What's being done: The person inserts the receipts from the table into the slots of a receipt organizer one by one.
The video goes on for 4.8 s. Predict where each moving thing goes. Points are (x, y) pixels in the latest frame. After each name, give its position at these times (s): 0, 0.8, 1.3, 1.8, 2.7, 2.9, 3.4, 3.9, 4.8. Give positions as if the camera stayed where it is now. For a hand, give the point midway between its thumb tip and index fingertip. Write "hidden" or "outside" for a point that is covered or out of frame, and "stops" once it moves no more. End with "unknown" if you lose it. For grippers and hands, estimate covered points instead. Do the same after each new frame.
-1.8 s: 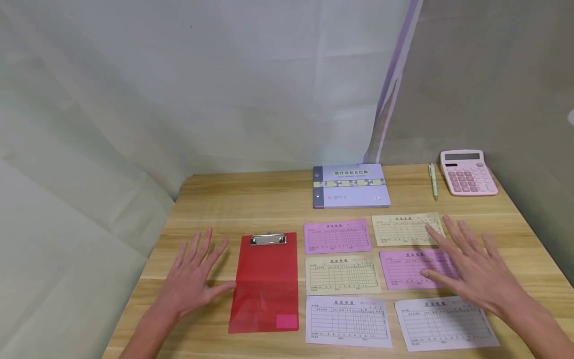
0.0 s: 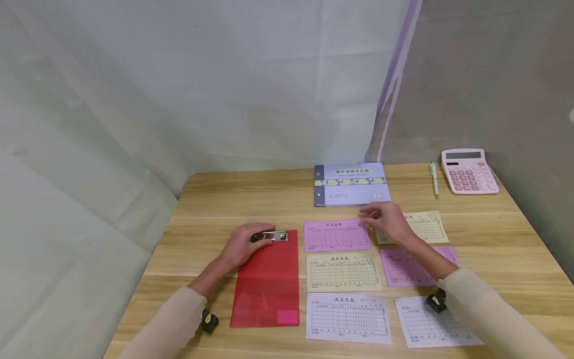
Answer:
pink receipt: (337, 235) (338, 235) (329, 234) (300, 235) (272, 263) (272, 262) (270, 258) (270, 251) (270, 251)
right hand: (352, 217) (349, 214) (338, 209) (313, 211) (284, 240) stops

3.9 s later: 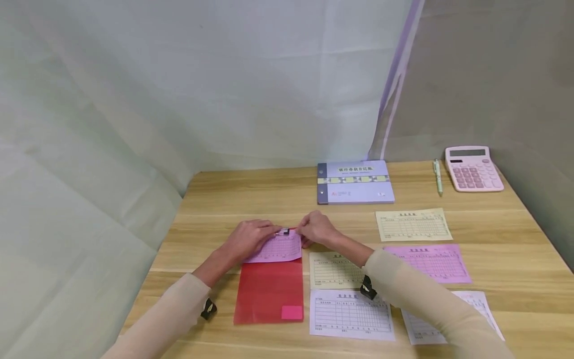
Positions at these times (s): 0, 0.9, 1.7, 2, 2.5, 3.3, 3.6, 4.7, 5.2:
right hand: (287, 234) (286, 234) (286, 235) (286, 235) (286, 235) (296, 221) (315, 215) (365, 254) (364, 254)

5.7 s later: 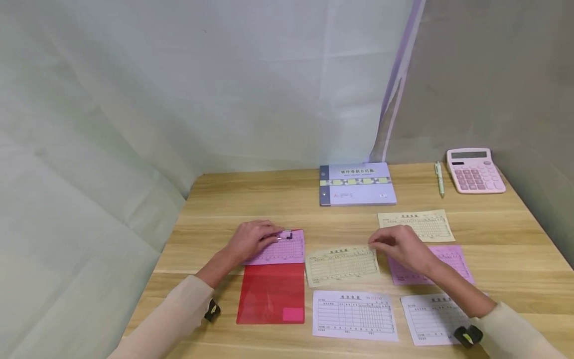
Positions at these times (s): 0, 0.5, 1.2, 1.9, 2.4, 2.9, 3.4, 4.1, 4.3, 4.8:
yellow receipt: (342, 266) (314, 257) (283, 261) (275, 262) (275, 260) (274, 252) stops
right hand: (360, 248) (333, 240) (297, 242) (287, 241) (286, 239) (287, 237) (289, 236) stops

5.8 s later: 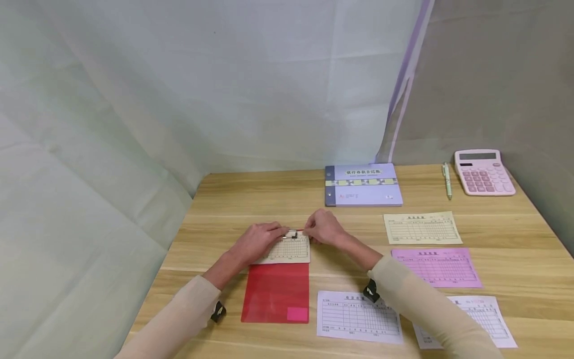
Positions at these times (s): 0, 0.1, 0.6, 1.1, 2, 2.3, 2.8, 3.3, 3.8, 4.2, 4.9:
white receipt: (359, 316) (359, 316) (359, 316) (359, 316) (359, 316) (359, 316) (358, 315) (357, 316) (357, 295) (347, 272) (318, 256)
right hand: (294, 235) (295, 234) (324, 207) (357, 234) (376, 296) (377, 300) (377, 300) (376, 298) (379, 281) (369, 258) (335, 240)

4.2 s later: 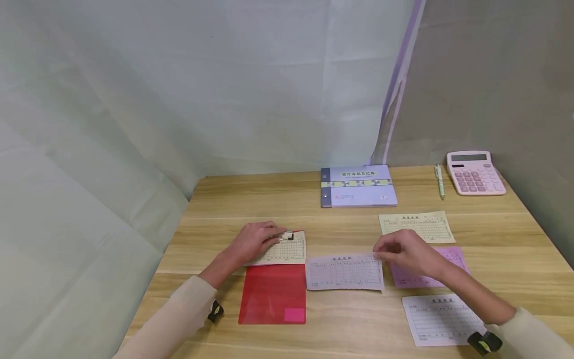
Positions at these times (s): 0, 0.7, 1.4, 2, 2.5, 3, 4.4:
white receipt: (344, 272) (315, 257) (291, 266) (280, 262) (280, 262) (278, 260) (278, 251)
right hand: (366, 258) (332, 241) (302, 243) (289, 240) (288, 239) (288, 238) (292, 232)

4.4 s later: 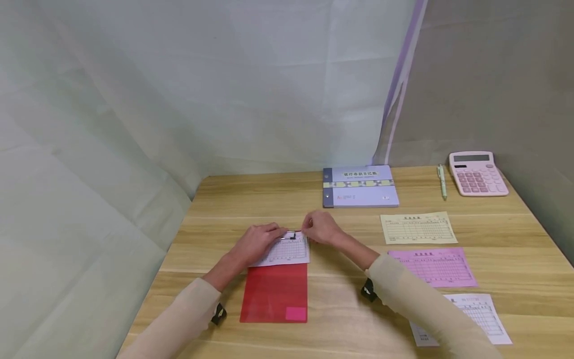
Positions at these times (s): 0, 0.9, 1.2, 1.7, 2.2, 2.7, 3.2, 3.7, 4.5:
right hand: (294, 232) (293, 241) (295, 241) (294, 241) (295, 240) (325, 213) (399, 192) (435, 204) (434, 213)

